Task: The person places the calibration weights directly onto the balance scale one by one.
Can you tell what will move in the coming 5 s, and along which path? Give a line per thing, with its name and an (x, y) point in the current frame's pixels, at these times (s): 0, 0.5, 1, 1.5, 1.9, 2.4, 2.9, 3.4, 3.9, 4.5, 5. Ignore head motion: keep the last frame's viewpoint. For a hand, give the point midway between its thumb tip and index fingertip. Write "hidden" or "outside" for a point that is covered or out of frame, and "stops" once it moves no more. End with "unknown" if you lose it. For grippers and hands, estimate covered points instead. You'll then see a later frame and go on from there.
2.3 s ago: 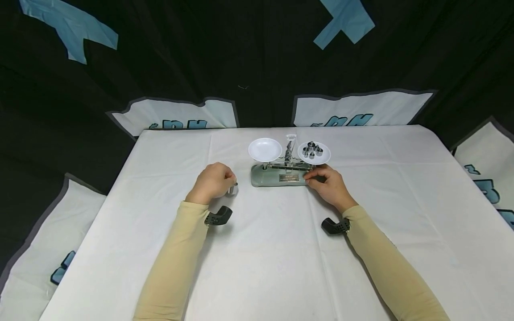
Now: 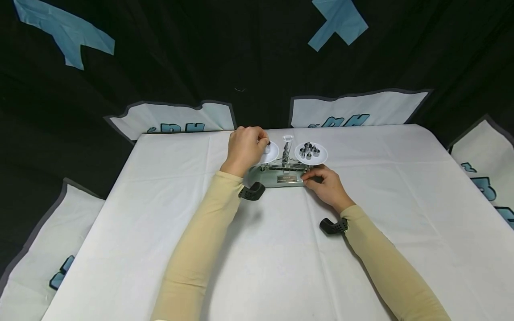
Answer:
left hand: (260, 139) (261, 138) (259, 136) (244, 136) (221, 146) (211, 168) (212, 177) (214, 182) (217, 187) stops

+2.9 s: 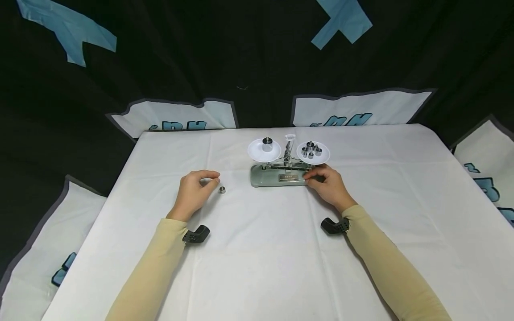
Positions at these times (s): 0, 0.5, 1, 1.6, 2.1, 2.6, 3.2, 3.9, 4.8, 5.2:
small steel calibration weight: (222, 190) (222, 190) (223, 191) (223, 191) (224, 191) (222, 190) (223, 189) (224, 178) (256, 151) (260, 153)
left hand: (213, 176) (215, 181) (218, 186) (218, 186) (218, 188) (217, 187) (217, 187) (217, 174) (248, 145) (253, 147)

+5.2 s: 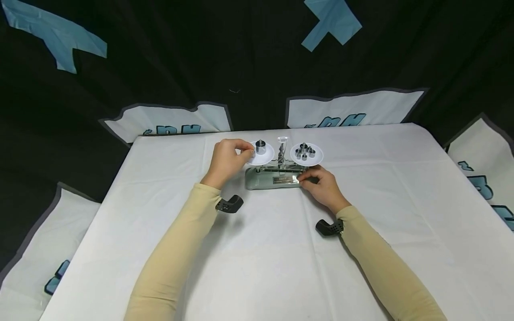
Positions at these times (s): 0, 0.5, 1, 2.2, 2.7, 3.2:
left hand: (246, 150) (248, 150) (247, 151) (227, 146) (217, 160) (224, 171)

